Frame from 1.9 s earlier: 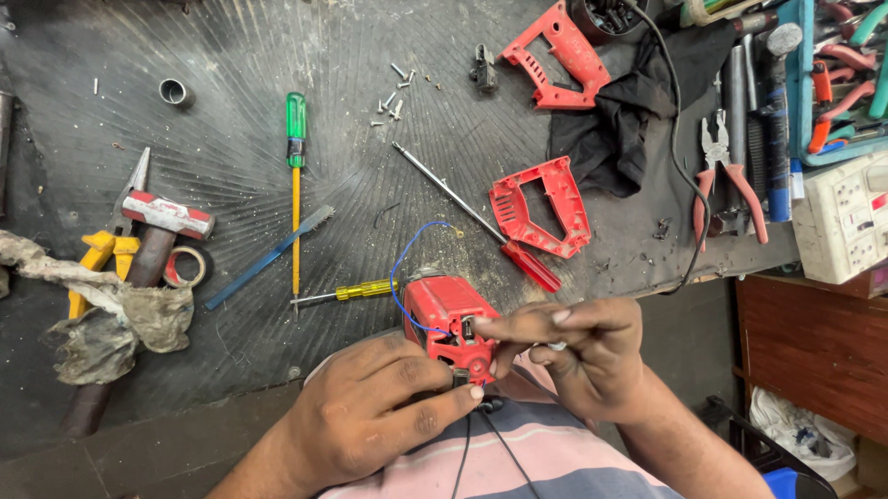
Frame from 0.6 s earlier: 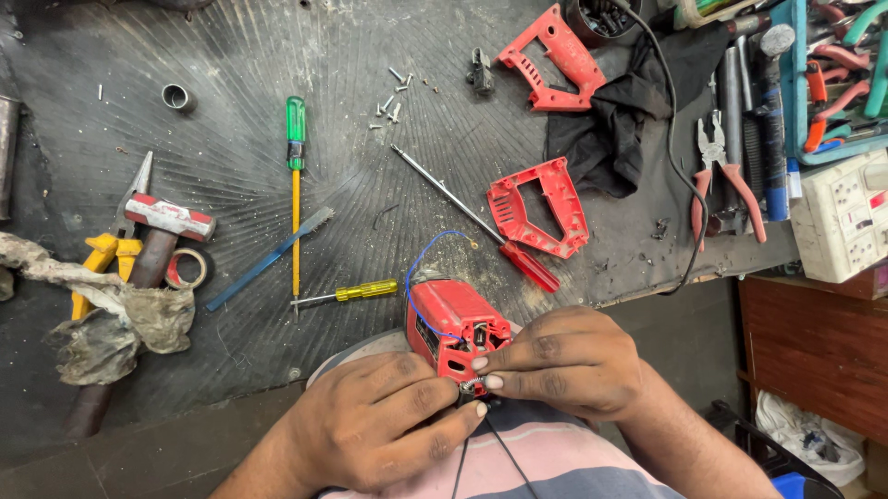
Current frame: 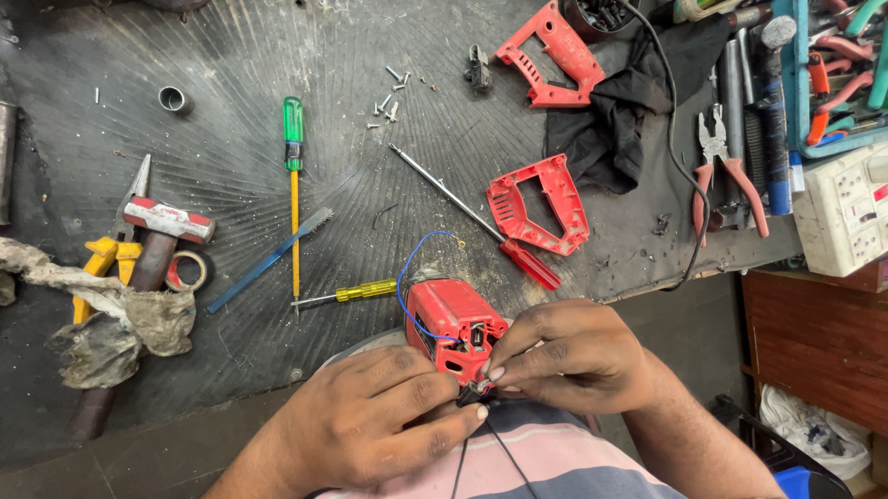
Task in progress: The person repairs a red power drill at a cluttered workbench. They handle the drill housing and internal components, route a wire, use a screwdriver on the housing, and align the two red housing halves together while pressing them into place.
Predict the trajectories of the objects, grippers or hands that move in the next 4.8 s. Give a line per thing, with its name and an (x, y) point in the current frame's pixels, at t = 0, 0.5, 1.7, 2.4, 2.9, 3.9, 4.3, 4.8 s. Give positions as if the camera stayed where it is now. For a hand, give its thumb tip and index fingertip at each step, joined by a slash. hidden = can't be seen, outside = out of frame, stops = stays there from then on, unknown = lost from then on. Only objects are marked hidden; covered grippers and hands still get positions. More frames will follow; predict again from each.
red drill motor housing with blue wires: (452, 326) (455, 327) (448, 316) (435, 316) (435, 312) (434, 316) (421, 323) (422, 335)
small black carbon brush holder: (472, 392) (475, 396) (466, 376) (456, 377) (448, 374) (414, 358) hidden hidden
left hand: (444, 436)/(473, 413) (442, 440)/(472, 416) (440, 412)/(450, 384) (443, 402)/(439, 382) (440, 384)/(428, 366) (426, 373)/(404, 338) (423, 422)/(420, 383) (413, 453)/(427, 391)
right hand: (506, 391)/(500, 378) (509, 398)/(503, 388) (489, 386)/(478, 375) (472, 374)/(464, 363) (463, 375)/(449, 355) (412, 366)/(465, 248) (414, 367)/(448, 265) (422, 383)/(453, 278)

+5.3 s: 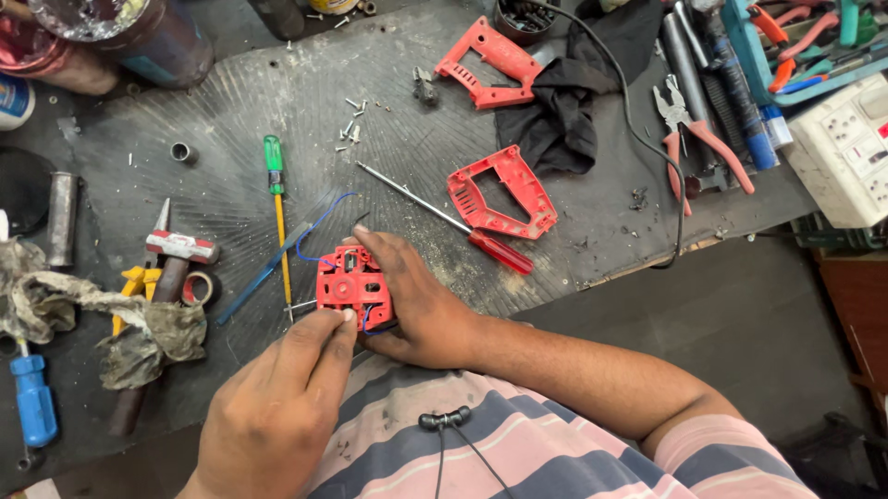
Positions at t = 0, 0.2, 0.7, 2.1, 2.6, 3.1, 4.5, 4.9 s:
red drill motor housing with blue wires: (354, 286) (354, 288) (364, 289) (380, 281) (379, 244) (372, 243) (368, 243) (376, 242)
small yellow-handled screwdriver: (302, 305) (302, 305) (302, 305) (302, 305) (322, 264) (307, 361) (336, 349) (211, 301)
left hand: (335, 360)/(343, 317) (334, 362)/(346, 321) (346, 360)/(351, 322) (308, 284)/(311, 249) (310, 269)/(303, 252) (351, 335)/(327, 303) (383, 321)/(326, 302) (272, 271)/(249, 253)
right hand: (362, 337)/(361, 228) (365, 339)/(362, 230) (370, 338)/(366, 230) (396, 318)/(379, 242) (396, 267)/(389, 206) (383, 275)/(375, 210) (366, 278)/(368, 210) (387, 270)/(391, 211)

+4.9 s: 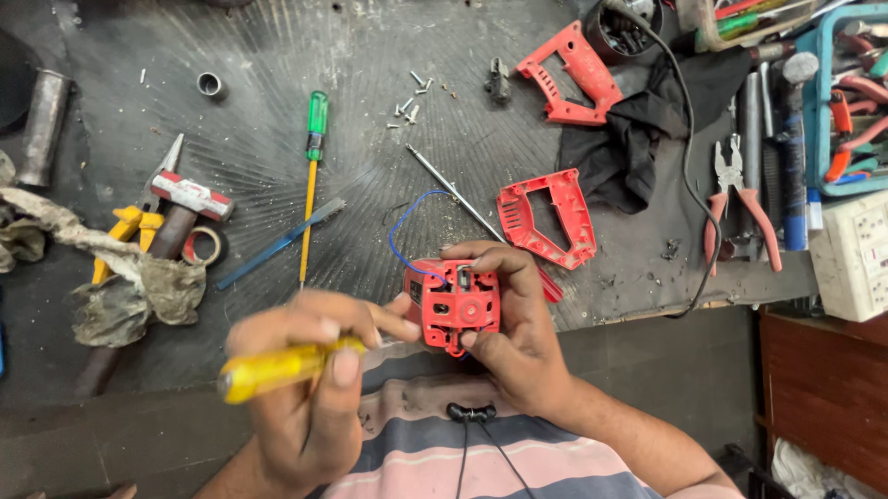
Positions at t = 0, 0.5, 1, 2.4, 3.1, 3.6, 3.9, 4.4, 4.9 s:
red drill motor housing with blue wires: (455, 299) (441, 306) (437, 311) (445, 294) (440, 306) (439, 314) (433, 319) (432, 326) (433, 336)
small yellow-handled screwdriver: (294, 366) (386, 280) (398, 280) (384, 379) (383, 449) (328, 324) (339, 315) (344, 306) (331, 291)
left hand: (372, 347)/(351, 322) (422, 341)/(393, 271) (431, 355)/(386, 262) (444, 349)/(412, 334) (414, 397)/(398, 389) (423, 371)/(356, 303) (424, 371)/(368, 300) (409, 373)/(367, 305) (378, 366)/(343, 314)
right hand: (465, 336)/(477, 268) (455, 345)/(461, 285) (436, 345)/(457, 281) (449, 349)/(479, 277) (435, 361)/(468, 292) (438, 365)/(467, 293) (429, 376)/(461, 289) (426, 384)/(458, 295) (431, 400)/(465, 300)

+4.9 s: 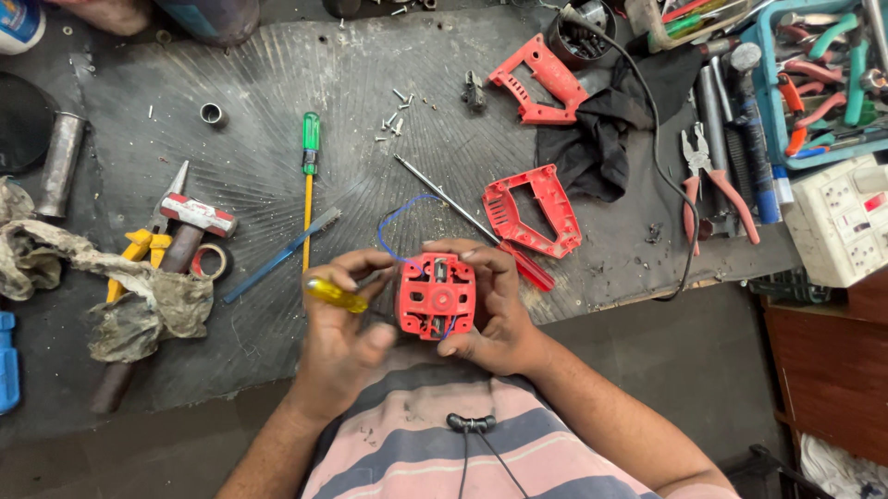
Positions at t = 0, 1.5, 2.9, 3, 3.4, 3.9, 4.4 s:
red drill motor housing with blue wires: (437, 295) (368, 340) (446, 318) (447, 321) (433, 328) (433, 309) (447, 303)
small yellow-handled screwdriver: (339, 295) (307, 305) stops
left hand: (390, 323)/(356, 282) (341, 386)/(316, 303) (425, 366)/(416, 302) (427, 369)/(419, 309) (391, 371)/(432, 315) (409, 356)/(419, 278) (439, 359)/(372, 237)
right hand: (441, 355)/(464, 259) (359, 422)/(386, 290) (452, 384)/(464, 307) (455, 385)/(461, 310) (451, 392)/(452, 288) (451, 377)/(441, 245) (445, 352)/(471, 254)

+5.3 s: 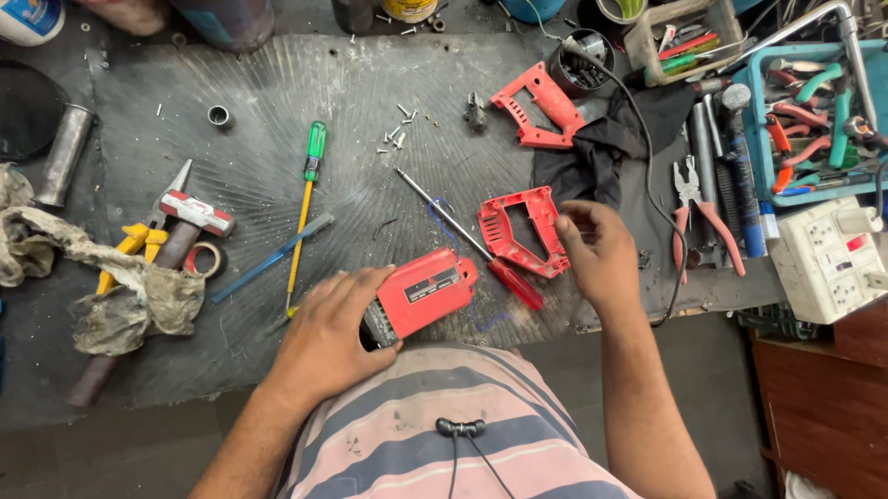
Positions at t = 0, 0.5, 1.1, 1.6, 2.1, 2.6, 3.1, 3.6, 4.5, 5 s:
red drill motor housing with blue wires: (418, 295) (415, 287) (371, 303) (383, 311) (380, 311) (394, 322) (405, 339) (406, 338) (390, 315) (449, 310)
red plastic drill handle half: (526, 233) (526, 243) (545, 336) (485, 372) (496, 306) (487, 321) (528, 348) (516, 355) (467, 275) (447, 195)
left hand: (395, 350)/(388, 267) (411, 325)/(412, 251) (343, 337)/(377, 260) (367, 356)/(397, 265) (370, 351)/(396, 268) (389, 373)/(400, 273) (413, 401)/(402, 293) (425, 399)/(407, 290) (403, 361)/(394, 268) (347, 306)/(369, 252)
right hand: (550, 234)/(556, 211) (526, 244)/(536, 227) (699, 362)/(546, 237) (548, 462)/(503, 274) (567, 395)/(490, 261) (472, 384)/(484, 247) (476, 395)/(497, 276) (469, 383)/(482, 279) (425, 339)/(449, 271) (438, 330)/(457, 220)

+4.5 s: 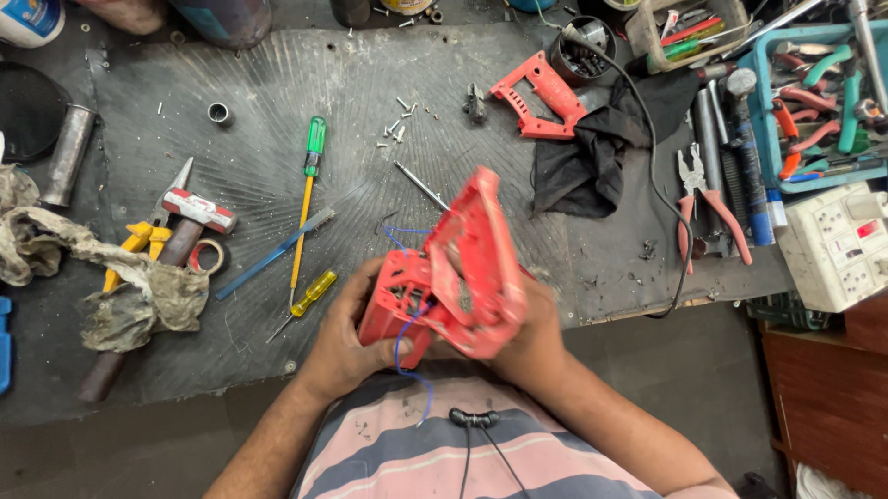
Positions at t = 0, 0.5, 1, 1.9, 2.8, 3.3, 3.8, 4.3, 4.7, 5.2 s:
red drill motor housing with blue wires: (397, 305) (456, 297) (448, 346) (439, 369) (420, 354) (411, 346) (371, 386) (405, 349) (440, 333) (439, 310)
red plastic drill handle half: (473, 266) (451, 183) (349, 321) (333, 368) (387, 390) (428, 394) (340, 439) (390, 394) (453, 377) (426, 351)
left hand: (410, 349)/(400, 259) (354, 294)/(375, 243) (360, 465)/(309, 211) (408, 422)/(308, 295) (407, 430)/(402, 339) (343, 446)/(312, 327) (309, 421)/(318, 352) (353, 395)/(357, 342) (339, 183)/(334, 184) (386, 140)/(384, 135)
right hand: (431, 328)/(454, 260) (445, 317)/(462, 209) (430, 404)/(414, 280) (409, 435)/(416, 291) (439, 411)/(422, 287) (391, 387)/(407, 308) (345, 397)/(382, 359) (390, 405)/(392, 320) (453, 404)/(427, 302) (444, 379)/(424, 286)

